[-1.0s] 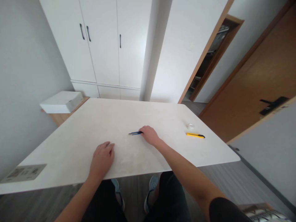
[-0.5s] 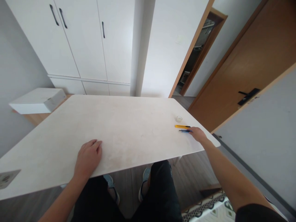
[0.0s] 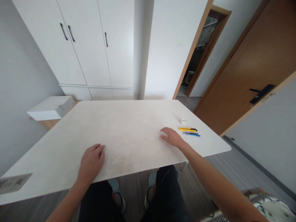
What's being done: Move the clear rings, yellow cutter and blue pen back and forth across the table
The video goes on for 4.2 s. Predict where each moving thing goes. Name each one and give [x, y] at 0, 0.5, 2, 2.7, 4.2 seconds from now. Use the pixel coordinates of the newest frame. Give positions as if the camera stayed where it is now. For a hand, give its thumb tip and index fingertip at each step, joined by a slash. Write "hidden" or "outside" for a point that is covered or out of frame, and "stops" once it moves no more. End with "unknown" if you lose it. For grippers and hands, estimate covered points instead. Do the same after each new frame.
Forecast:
blue pen: [191, 134] [191, 134] [191, 134] [191, 134] [174, 115]
yellow cutter: [188, 129] [188, 129] [188, 129] [188, 129] [174, 116]
right hand: [161, 135]/[160, 131] [151, 142]/[152, 133] unknown

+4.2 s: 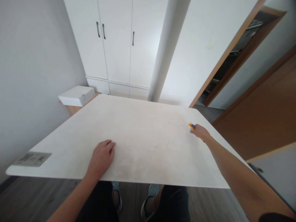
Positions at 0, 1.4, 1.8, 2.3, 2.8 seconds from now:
blue pen: [194, 127] [92, 110] [101, 111] [100, 117] [100, 117]
yellow cutter: [193, 128] [93, 112] [101, 120] [96, 118] [96, 118]
right hand: [191, 131]/[191, 130] [97, 113]/[105, 111] [106, 115]/[110, 115] [116, 122]/[116, 118] [97, 124]/[101, 123]

